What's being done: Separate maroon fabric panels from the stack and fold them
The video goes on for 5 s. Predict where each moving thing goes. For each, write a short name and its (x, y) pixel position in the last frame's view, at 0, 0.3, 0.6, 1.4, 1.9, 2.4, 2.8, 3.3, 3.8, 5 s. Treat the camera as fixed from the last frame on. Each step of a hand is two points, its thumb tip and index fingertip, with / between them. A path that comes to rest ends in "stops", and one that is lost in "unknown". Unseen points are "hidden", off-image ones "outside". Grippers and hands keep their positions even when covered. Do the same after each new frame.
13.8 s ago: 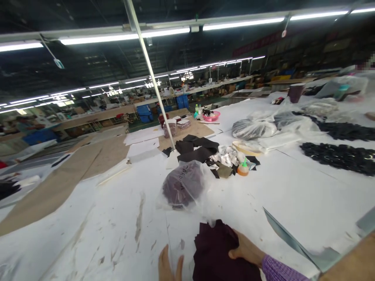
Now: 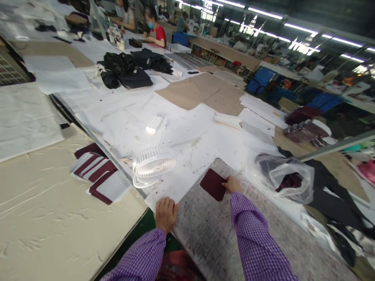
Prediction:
single maroon fabric panel: (214, 184) (211, 182) (218, 175) (200, 225) outside hidden hidden hidden hidden hidden
left hand: (176, 204)/(175, 207) (176, 204)/(174, 207) (177, 203)/(175, 207) (170, 201)/(174, 207) (162, 218)/(176, 230) (179, 242)/(183, 233) (178, 245)/(182, 238) (161, 234)/(160, 210) (152, 231)/(151, 206) (162, 245)/(165, 244)
right hand: (223, 180)/(225, 180) (221, 180)/(223, 181) (218, 182)/(216, 182) (209, 214)/(207, 210) (195, 231)/(194, 224) (193, 230)/(191, 238) (194, 228)/(187, 238) (182, 245)/(181, 237) (169, 268)/(165, 262) (171, 258)/(165, 249)

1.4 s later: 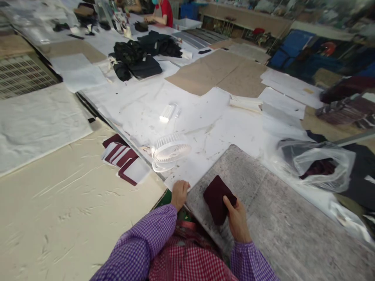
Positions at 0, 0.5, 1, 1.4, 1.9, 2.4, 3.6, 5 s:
single maroon fabric panel: (219, 199) (181, 249) (168, 278) hidden hidden hidden hidden hidden
left hand: (186, 183)/(190, 189) (181, 197)/(193, 208) (197, 217)/(200, 210) (197, 219)/(199, 214) (181, 209)/(178, 190) (173, 205)/(170, 186) (183, 217)/(185, 217) (185, 223)/(187, 227)
right hand: (224, 196)/(223, 193) (211, 209)/(210, 204) (209, 208)/(207, 215) (210, 206)/(204, 214) (200, 219)/(198, 213) (190, 234)/(186, 230) (191, 227)/(185, 220) (192, 229)/(194, 233)

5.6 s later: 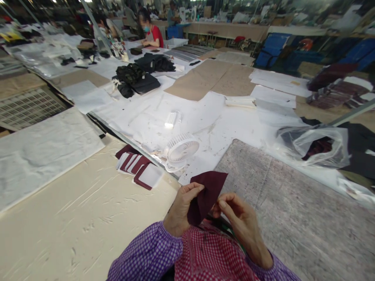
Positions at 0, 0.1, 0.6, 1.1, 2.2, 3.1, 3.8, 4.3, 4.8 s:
single maroon fabric panel: (205, 195) (204, 193) (222, 208) (217, 214) (213, 207) (213, 208) (208, 201) (215, 208) (215, 206)
left hand: (205, 185)/(205, 189) (205, 186)/(205, 190) (205, 193)/(206, 182) (201, 191)/(200, 200) (201, 192)/(201, 187) (205, 194)/(198, 200) (193, 191)/(197, 196) (202, 201)/(201, 199) (206, 210)/(205, 212)
right hand: (220, 201)/(219, 209) (217, 205)/(221, 215) (232, 193)/(229, 194) (229, 195)/(230, 209) (229, 201)/(232, 210) (216, 198)/(216, 202) (227, 196)/(222, 189) (225, 196)/(227, 203) (224, 197)/(224, 203)

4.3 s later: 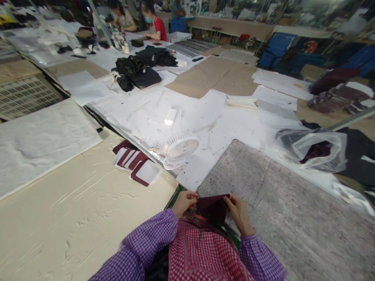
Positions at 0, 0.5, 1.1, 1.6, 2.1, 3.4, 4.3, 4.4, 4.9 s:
single maroon fabric panel: (212, 207) (212, 205) (211, 207) (212, 197) (215, 200) (213, 192) stops
left hand: (199, 199)/(199, 198) (203, 209)/(202, 211) (200, 208)/(204, 208) (196, 193)/(197, 195) (199, 192)/(200, 193) (197, 192)/(199, 195) (199, 191)/(205, 180) (201, 191)/(210, 181) (206, 191)/(214, 182)
right hand: (223, 195)/(224, 203) (221, 196)/(221, 202) (217, 197)/(213, 199) (214, 184)/(216, 188) (213, 186)/(215, 189) (215, 178)/(216, 181) (214, 179)/(216, 181) (213, 179)/(216, 181) (224, 188)/(224, 185)

